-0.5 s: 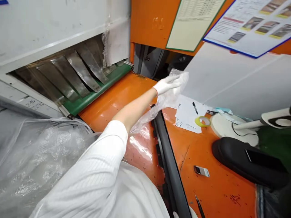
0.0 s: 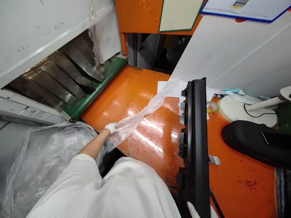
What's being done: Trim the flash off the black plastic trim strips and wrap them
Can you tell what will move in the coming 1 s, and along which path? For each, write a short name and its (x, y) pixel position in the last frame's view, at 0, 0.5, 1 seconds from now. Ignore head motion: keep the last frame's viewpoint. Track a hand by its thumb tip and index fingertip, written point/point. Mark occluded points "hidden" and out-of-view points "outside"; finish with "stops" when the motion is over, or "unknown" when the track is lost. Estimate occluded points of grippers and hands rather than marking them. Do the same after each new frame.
black plastic trim strip: hidden (186, 148) (182, 154)
left hand: (124, 128)/(120, 123) (133, 121)/(131, 118) (132, 138)/(131, 140)

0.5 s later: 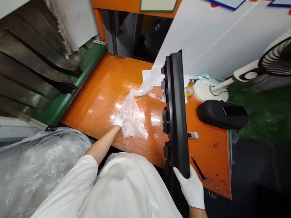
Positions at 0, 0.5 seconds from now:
black plastic trim strip: (181, 133) (178, 140)
left hand: (127, 117)/(124, 114) (128, 135)/(127, 137)
right hand: (175, 165)/(181, 161) (172, 177)/(178, 173)

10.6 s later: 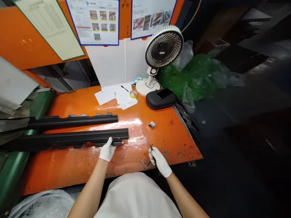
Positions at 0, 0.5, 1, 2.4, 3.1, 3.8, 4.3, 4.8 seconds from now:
black plastic trim strip: (68, 139) (66, 147) (76, 146) (98, 161) (140, 149) (136, 151) stops
thin black trimming knife: (152, 151) (136, 147) (143, 151) hidden (213, 165) (161, 160) (158, 160) (152, 160)
left hand: (112, 136)/(111, 133) (104, 146)/(107, 145) (110, 146)/(110, 142) (127, 161)/(133, 160) (114, 154)/(112, 146) (123, 156)/(121, 151) stops
right hand: (151, 149)/(150, 152) (132, 146)/(130, 150) (141, 150)/(140, 157) (155, 165)/(148, 161) (204, 153)/(207, 156) (156, 160)/(158, 162) (155, 160)/(156, 162) (147, 160)/(149, 162)

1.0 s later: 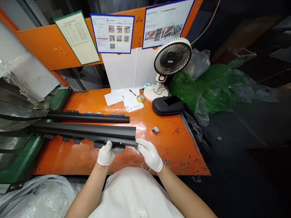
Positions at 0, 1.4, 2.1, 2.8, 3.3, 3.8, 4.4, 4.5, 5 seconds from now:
black plastic trim strip: (83, 133) (98, 149) (139, 150) (135, 153) (134, 153) stops
thin black trimming knife: (138, 146) hidden (215, 180) (158, 165) (156, 165) (149, 163) (142, 165) (141, 164) (140, 164)
left hand: (110, 139)/(111, 137) (123, 154)/(129, 155) (114, 151)/(113, 144) (122, 155)/(121, 150) (121, 155)/(121, 150) stops
right hand: (136, 144)/(135, 150) (148, 162)/(142, 156) (206, 165)/(210, 169) (153, 164)/(156, 167) (152, 164)/(153, 165) (145, 163)/(146, 165) (139, 163)/(140, 165) (138, 162)/(139, 164) (137, 161)/(138, 164)

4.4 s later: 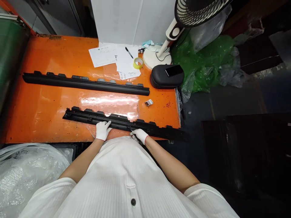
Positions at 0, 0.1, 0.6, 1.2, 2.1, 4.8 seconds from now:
left hand: (111, 127)/(110, 122) (110, 128)/(110, 122) (110, 127)/(110, 122) (110, 127)/(110, 122) (113, 124)/(112, 119) (185, 143)/(184, 144)
right hand: (130, 133)/(131, 135) (129, 132)/(130, 134) (128, 131)/(128, 134) (131, 135)/(130, 135) (145, 134)/(142, 134) unknown

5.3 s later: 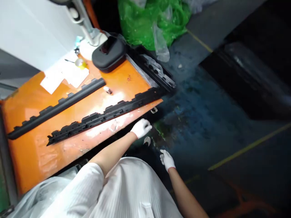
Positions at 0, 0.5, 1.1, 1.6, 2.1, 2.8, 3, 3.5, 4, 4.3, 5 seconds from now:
black plastic trim strip: (109, 114) (87, 124) (94, 129) (92, 130) (91, 131) (90, 132) (90, 132) (90, 132) (90, 132) (90, 132) (87, 132)
thin black trimming knife: hidden (108, 137) (91, 136) hidden hidden (79, 146) (78, 146) (75, 144) (76, 145) (76, 145) hidden
left hand: (149, 125)/(147, 127) (69, 137)/(70, 136) (73, 146)/(70, 143) (71, 147)/(69, 145) stops
right hand: (162, 147)/(160, 151) (106, 138)/(109, 135) (91, 137)/(91, 135) (91, 135)/(92, 132) (79, 144)/(80, 142) (76, 144)/(77, 148) (75, 144)/(76, 148) (72, 144)/(73, 147) unknown

